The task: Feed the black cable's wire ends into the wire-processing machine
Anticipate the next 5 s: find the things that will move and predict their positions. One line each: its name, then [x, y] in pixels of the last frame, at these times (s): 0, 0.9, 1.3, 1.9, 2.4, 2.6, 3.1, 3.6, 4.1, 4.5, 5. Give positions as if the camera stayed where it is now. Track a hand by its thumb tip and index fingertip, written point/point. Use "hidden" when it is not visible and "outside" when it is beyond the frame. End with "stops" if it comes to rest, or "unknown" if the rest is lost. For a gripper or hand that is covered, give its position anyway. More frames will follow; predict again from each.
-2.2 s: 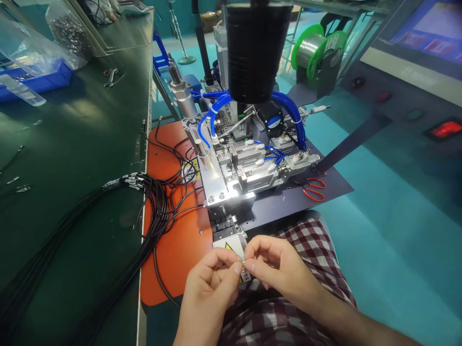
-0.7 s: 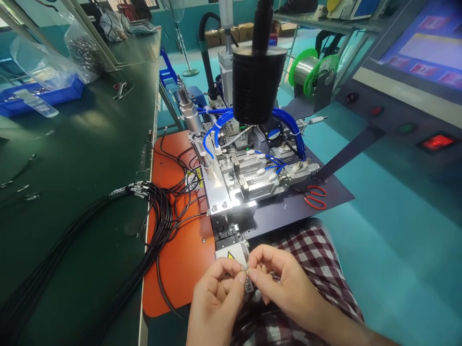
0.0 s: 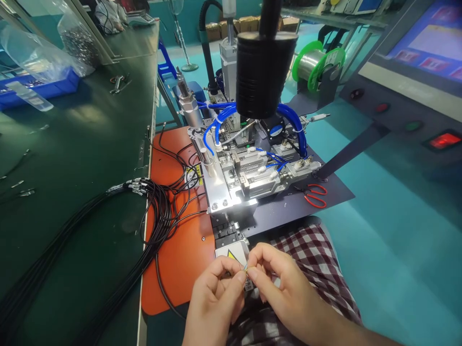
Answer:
black cable with stripped wire ends: [161, 286] [160, 290] [150, 285] [148, 270] stops
left hand: [246, 267]/[241, 279] [247, 266]/[242, 269] [220, 248]/[231, 242] [216, 241]/[230, 227] stops
right hand: [247, 267]/[252, 279] [248, 253]/[255, 266] [240, 224]/[249, 235] [236, 218]/[244, 228] [237, 218]/[244, 227] [238, 218]/[244, 227] [239, 220]/[243, 228] [239, 219]/[244, 229] [238, 218]/[244, 230] [239, 218]/[244, 230] [242, 222]/[244, 230]

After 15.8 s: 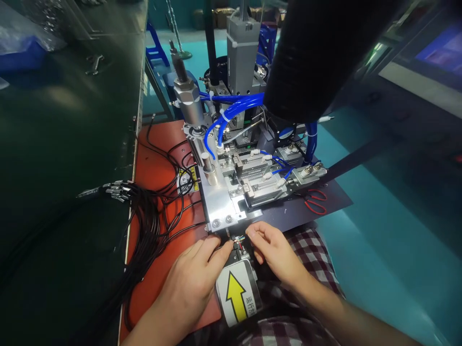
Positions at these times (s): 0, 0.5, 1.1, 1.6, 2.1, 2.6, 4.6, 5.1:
black cable with stripped wire ends: [127, 312] [127, 313] [127, 317] [126, 321] [119, 334] outside hidden hidden
black cable with stripped wire ends: hidden hidden hidden hidden hidden hidden [126, 295] [125, 335]
left hand: [219, 257]/[233, 243] [218, 257]/[232, 243] [212, 268]/[232, 244] [221, 262]/[236, 241] [224, 263]/[238, 242] [191, 296]/[191, 261] [174, 337]/[194, 314] [226, 330]/[239, 309]
right hand: [242, 236]/[248, 246] [246, 239]/[246, 249] [240, 230]/[244, 243] [240, 229]/[244, 242] [241, 231]/[245, 245] [241, 236]/[246, 249] outside/[228, 335] [236, 326]/[239, 311]

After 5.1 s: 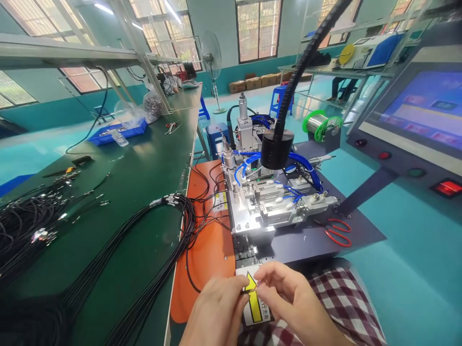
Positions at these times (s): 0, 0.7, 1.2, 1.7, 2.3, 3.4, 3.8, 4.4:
black cable with stripped wire ends: [190, 276] [197, 261] stops
left hand: [244, 298]/[254, 287] [258, 269]/[265, 268] [255, 270]/[255, 279] [256, 272]/[255, 280] [259, 269]/[257, 277] [250, 256]/[248, 271] [250, 256]/[249, 270] [258, 263]/[256, 270]
right hand: [250, 285]/[253, 288] [263, 252]/[263, 264] [262, 254]/[264, 266] [258, 260]/[260, 267] [256, 259]/[259, 266] [258, 264]/[259, 274] [257, 264]/[258, 275] [259, 270]/[260, 281]

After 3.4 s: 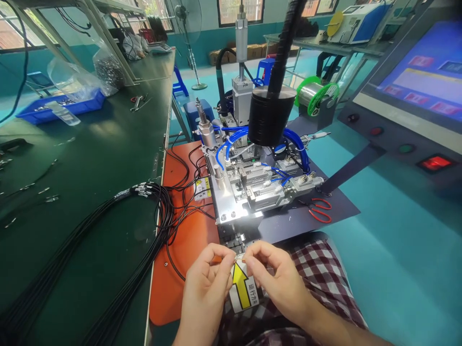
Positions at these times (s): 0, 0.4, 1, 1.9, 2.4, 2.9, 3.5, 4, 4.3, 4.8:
left hand: [237, 251]/[235, 266] [237, 251]/[235, 265] [246, 257]/[244, 263] [245, 249]/[240, 259] [244, 249]/[239, 263] [244, 250]/[240, 259] [245, 252]/[239, 261] [247, 261]/[241, 266] [248, 272]/[244, 277] [248, 265]/[240, 272]
right hand: [246, 257]/[247, 268] [245, 257]/[245, 268] [247, 264]/[248, 275] [248, 252]/[245, 254] [245, 253]/[243, 251] [244, 256]/[246, 262] [242, 253]/[247, 259] [246, 256]/[249, 262] stops

